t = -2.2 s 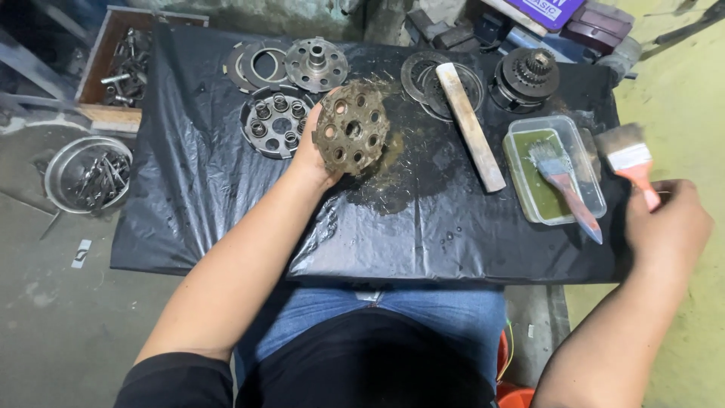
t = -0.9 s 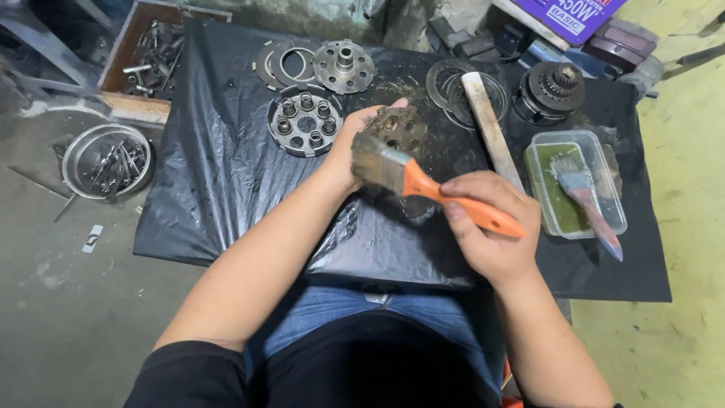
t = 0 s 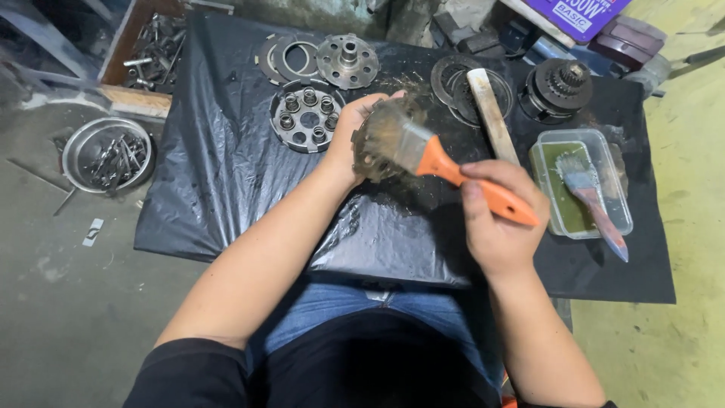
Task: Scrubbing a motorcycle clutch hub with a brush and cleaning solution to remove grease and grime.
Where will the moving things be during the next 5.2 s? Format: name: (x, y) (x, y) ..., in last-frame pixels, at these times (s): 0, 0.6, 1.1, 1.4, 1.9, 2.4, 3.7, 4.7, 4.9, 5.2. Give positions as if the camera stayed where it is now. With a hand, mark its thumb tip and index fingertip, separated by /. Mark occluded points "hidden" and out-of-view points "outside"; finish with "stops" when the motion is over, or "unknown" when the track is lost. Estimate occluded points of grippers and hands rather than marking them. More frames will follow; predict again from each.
greasy perforated clutch hub: (387, 138) (379, 128) (382, 127) (380, 128) (382, 128) (383, 131) (377, 123) (372, 122) (375, 122) (379, 127)
orange-handled paintbrush: (444, 164) (426, 184) (432, 182) (463, 162) (464, 160) (454, 162) (440, 148) (416, 160) (416, 158) (503, 136)
left hand: (395, 99)/(391, 118) (380, 83)/(373, 116) (383, 84)/(366, 115) (382, 83)/(374, 114) (382, 83)/(366, 117) (386, 85)/(371, 119) (369, 93)/(373, 95) (368, 101)/(373, 94) (368, 99)/(373, 93) (379, 92)/(386, 102)
right hand: (465, 179)/(466, 171) (433, 216)/(432, 200) (452, 197)/(449, 192) (486, 176)/(485, 170) (485, 172)/(484, 166) (478, 185)/(479, 178) (451, 176)/(448, 164) (433, 183)/(427, 176) (419, 182)/(416, 173) (516, 158)/(512, 147)

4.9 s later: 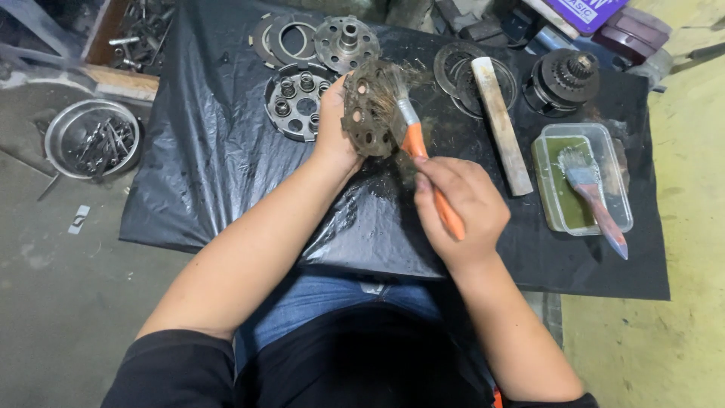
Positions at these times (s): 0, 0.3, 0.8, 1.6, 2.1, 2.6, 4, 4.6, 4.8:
greasy perforated clutch hub: (374, 111) (379, 117) (380, 134) (388, 136) (411, 142) (430, 98) (445, 105) (431, 112) (432, 113)
orange-handled paintbrush: (419, 151) (511, 129) (698, 167) (642, 194) stops
left hand: (367, 86)/(373, 80) (380, 79)/(386, 90) (394, 85)/(392, 99) (401, 85)/(380, 109) (416, 102)/(401, 121) (391, 75)/(392, 65) (409, 85)/(414, 82) (409, 86)/(398, 99) (410, 86)/(399, 102)
right hand: (421, 176)/(419, 167) (523, 153)/(519, 141) outside/(712, 174) (615, 171)/(631, 141) (415, 145)/(410, 164) (461, 104)/(448, 110) (478, 104)/(466, 113) (465, 115)/(454, 128) (468, 113)/(455, 127)

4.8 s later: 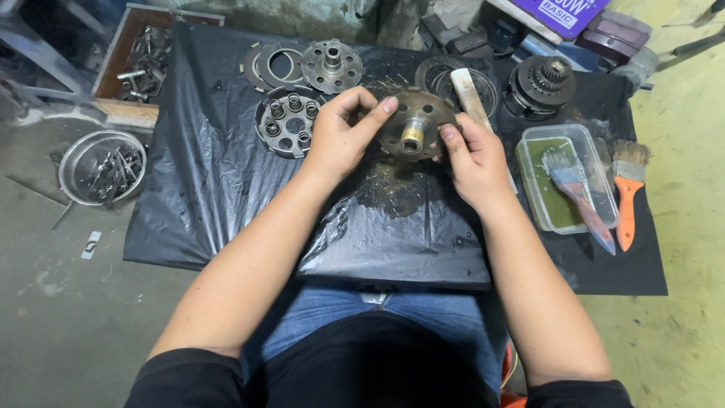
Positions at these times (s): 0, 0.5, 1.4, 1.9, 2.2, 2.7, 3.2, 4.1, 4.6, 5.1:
greasy perforated clutch hub: (416, 126) (422, 122) (408, 144) (405, 149) (399, 144) (393, 137) (392, 135) (387, 133) stops
wooden wire brush: (479, 119) (479, 119) (479, 119) (479, 119) (479, 119) (479, 119) (479, 119) (479, 119) (477, 129) (481, 101)
left hand: (392, 102)/(383, 117) (394, 105)/(390, 105) (373, 88)/(415, 104) (362, 93)/(431, 112) (356, 94)/(425, 110) (346, 88)/(417, 101) (353, 82)/(413, 93) (345, 86)/(414, 97) (334, 85)/(415, 100) (339, 78)/(414, 97)
right hand: (451, 124)/(440, 137) (457, 120)/(445, 130) (443, 132)/(435, 151) (442, 132)/(436, 141) (447, 124)/(447, 114) (445, 128)/(442, 122) (431, 141)/(430, 134) (454, 127)/(469, 99) (472, 142)/(489, 112) (485, 128)/(503, 92)

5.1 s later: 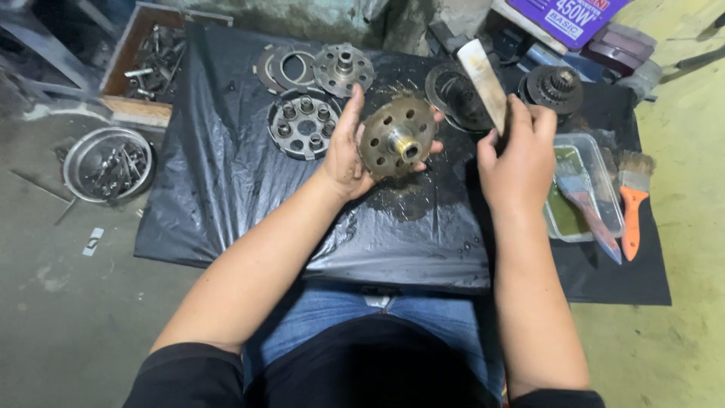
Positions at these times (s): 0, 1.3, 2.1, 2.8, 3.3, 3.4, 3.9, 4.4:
wooden wire brush: (500, 109) (446, 126) (447, 124) (433, 137) (446, 128) (438, 136) (441, 131) (448, 124)
left hand: (354, 82)/(426, 103) (347, 84)/(430, 115) (351, 85)/(427, 116) (352, 82)/(425, 117) (350, 82)/(422, 112) (352, 81)/(417, 113) (348, 80)/(418, 108) (349, 81)/(415, 101)
right hand: (494, 134)/(512, 100) (463, 148)/(465, 111) (463, 145)/(460, 109) (452, 155)/(442, 123) (460, 147)/(457, 111) (452, 153)/(443, 120) (457, 145)/(451, 113) (462, 142)/(459, 106)

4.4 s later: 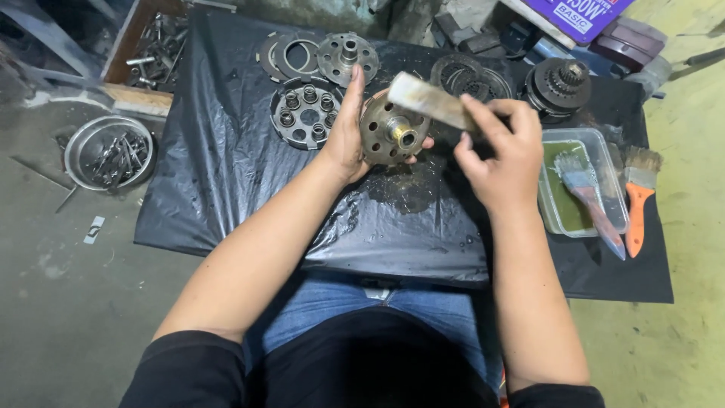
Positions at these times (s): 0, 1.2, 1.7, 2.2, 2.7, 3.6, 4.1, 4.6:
greasy perforated clutch hub: (397, 128) (394, 129) (383, 114) (384, 114) (387, 115) (399, 134) (402, 136) (401, 140)
wooden wire brush: (457, 112) (454, 120) (463, 113) (470, 110) (461, 114) (447, 127) (456, 119) (443, 132)
left hand: (355, 68)/(422, 91) (355, 67)/(421, 96) (336, 61)/(407, 76) (339, 62)/(411, 79) (343, 64)/(410, 77) (366, 73)/(430, 100) (360, 74)/(429, 92) (361, 72)/(432, 108)
right hand: (468, 134)/(467, 97) (462, 139)/(460, 105) (472, 135)/(471, 100) (478, 130)/(481, 93) (469, 136)/(470, 99) (455, 144)/(451, 113) (466, 136)/(464, 104) (452, 146)/(447, 115)

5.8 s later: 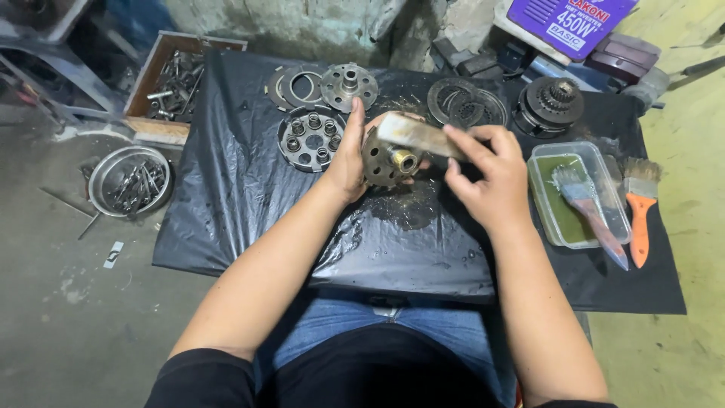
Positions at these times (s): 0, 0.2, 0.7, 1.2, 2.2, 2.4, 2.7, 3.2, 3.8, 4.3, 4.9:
greasy perforated clutch hub: (394, 153) (396, 154) (396, 156) (382, 134) (363, 123) (373, 128) (365, 124) (354, 119) (349, 117) (358, 123) (357, 122)
wooden wire brush: (444, 144) (445, 143) (439, 149) (440, 140) (418, 167) (411, 166) (416, 166) (435, 152) (438, 156) (446, 141) (443, 143)
left hand: (352, 100)/(422, 120) (355, 101)/(423, 123) (353, 102)/(425, 123) (331, 89)/(393, 88) (316, 97)/(366, 78) (328, 100)/(379, 80) (316, 97)/(369, 78) (307, 95)/(354, 75) (305, 95)/(348, 72) (321, 96)/(360, 77) (320, 96)/(358, 78)
right hand: (451, 160)/(448, 132) (453, 160)/(449, 132) (447, 164)/(440, 138) (447, 163)/(450, 128) (436, 186)/(417, 157) (426, 185)/(410, 156) (433, 184)/(414, 156) (449, 176)/(432, 143) (454, 177)/(436, 150) (462, 165)/(448, 134) (458, 169)/(444, 137)

